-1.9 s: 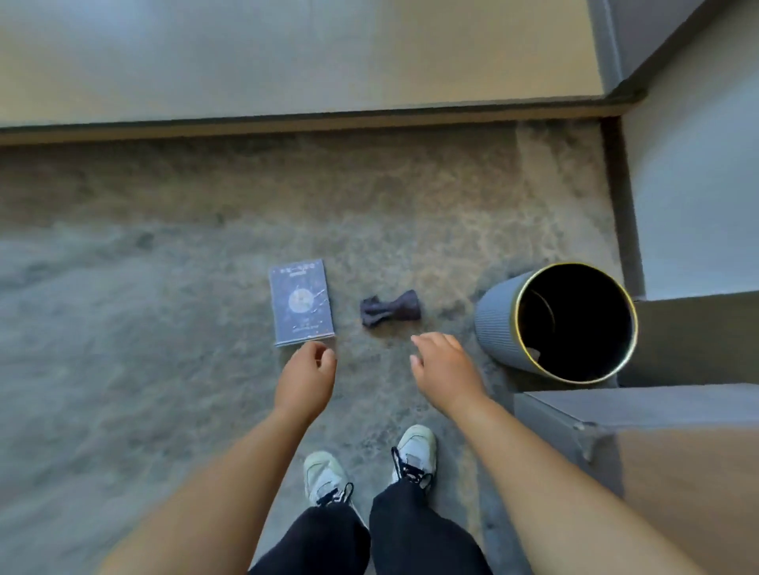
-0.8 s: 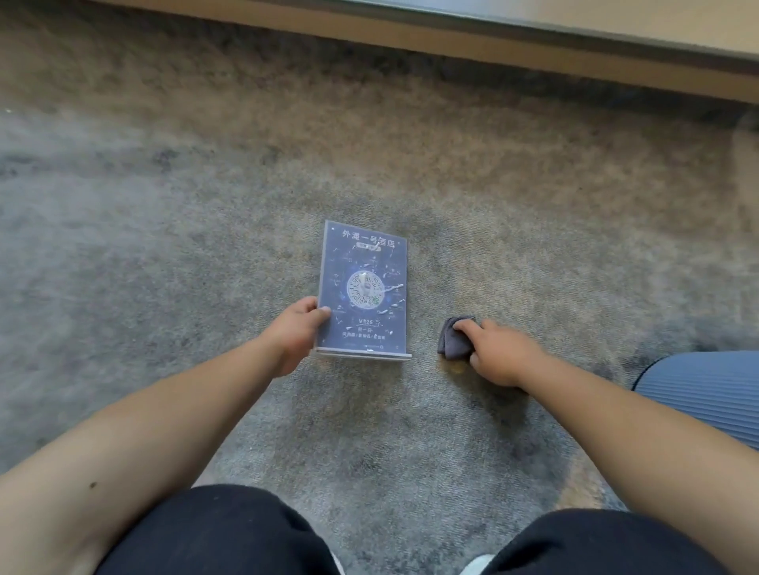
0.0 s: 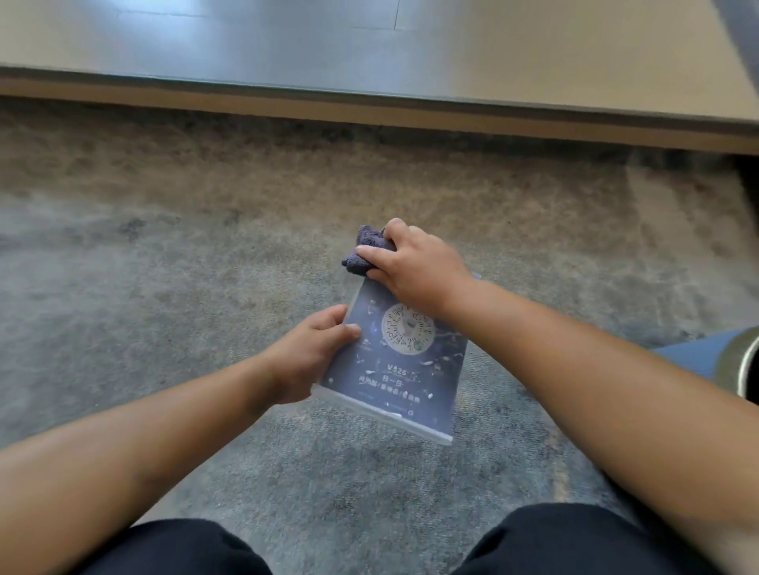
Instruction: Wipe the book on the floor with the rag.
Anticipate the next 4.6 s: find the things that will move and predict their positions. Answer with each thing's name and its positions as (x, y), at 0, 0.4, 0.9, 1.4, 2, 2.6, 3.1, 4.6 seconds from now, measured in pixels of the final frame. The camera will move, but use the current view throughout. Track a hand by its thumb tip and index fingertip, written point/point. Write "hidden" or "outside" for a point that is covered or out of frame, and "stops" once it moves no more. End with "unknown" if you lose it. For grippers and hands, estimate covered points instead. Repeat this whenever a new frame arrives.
blue acrylic QR-code sign (book): (404, 337) (385, 327) (390, 336) (366, 305) (357, 303) (387, 289) (355, 298) (360, 297)
dark purple-gray rag: (370, 249) (413, 268) (364, 281) (466, 293) (407, 304) (357, 322) (429, 294) (389, 368)
left hand: (361, 331)/(375, 329) (341, 324)/(355, 320) (352, 326)/(365, 326) (326, 305)/(336, 303) (315, 295)/(329, 302) (345, 294)/(363, 295) (318, 296)/(333, 297) (320, 294)/(336, 297)
right hand: (368, 269)/(362, 244) (420, 291)/(415, 267) (372, 297)/(359, 271) (467, 304)/(461, 285) (418, 327)/(403, 302) (373, 345)/(350, 329) (433, 314)/(422, 297) (388, 361)/(396, 368)

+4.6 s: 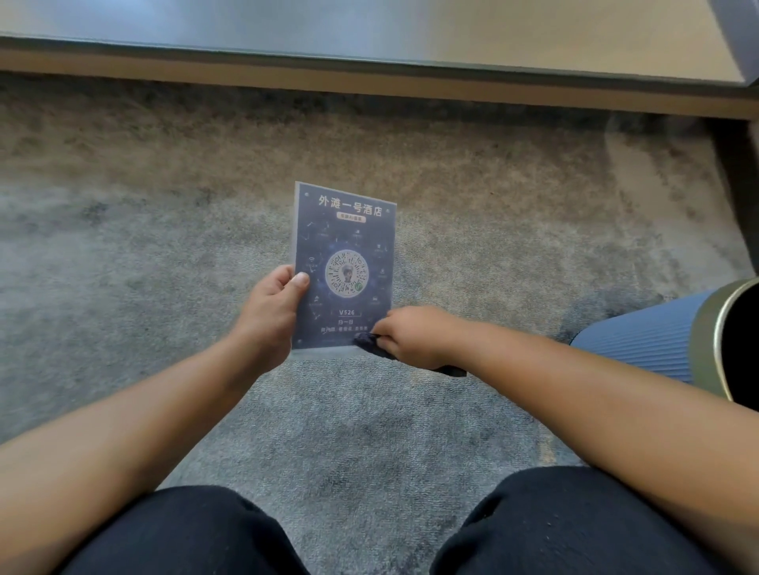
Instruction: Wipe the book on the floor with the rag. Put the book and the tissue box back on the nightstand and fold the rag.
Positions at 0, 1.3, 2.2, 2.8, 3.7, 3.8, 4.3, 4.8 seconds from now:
blue acrylic QR-code sign (book): (345, 274) (336, 285) (325, 270) (452, 160) hidden hidden hidden hidden
dark purple-gray rag: (377, 345) (360, 356) (406, 355) (600, 316) hidden hidden hidden hidden
left hand: (303, 273)/(320, 275) (296, 285)/(311, 288) (282, 272)/(298, 271) (354, 157)/(386, 165) unknown
right hand: (376, 337)/(384, 345) (365, 353)/(355, 351) (409, 348)/(408, 349) (539, 199)/(523, 205) unknown

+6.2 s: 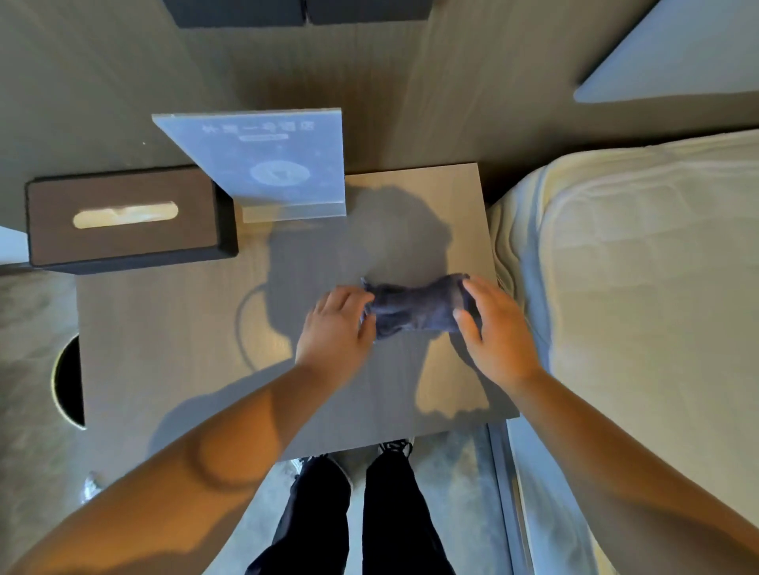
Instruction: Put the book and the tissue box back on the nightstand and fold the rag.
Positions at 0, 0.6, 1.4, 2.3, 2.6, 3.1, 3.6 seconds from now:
dark purple-gray rag: (415, 306) (428, 322) (459, 258) (432, 376) (435, 358) (435, 350) (431, 360)
left hand: (367, 316)/(365, 298) (401, 324)/(398, 295) (408, 249)/(409, 244) (408, 422)/(396, 408) (389, 355)/(390, 349) (426, 386)/(417, 341) (414, 402)/(408, 352)
right hand: (459, 307)/(466, 281) (465, 333)/(465, 325) (511, 252)/(504, 247) (486, 425)/(496, 417) (473, 352)/(481, 351) (444, 379)/(451, 338) (443, 408)/(451, 352)

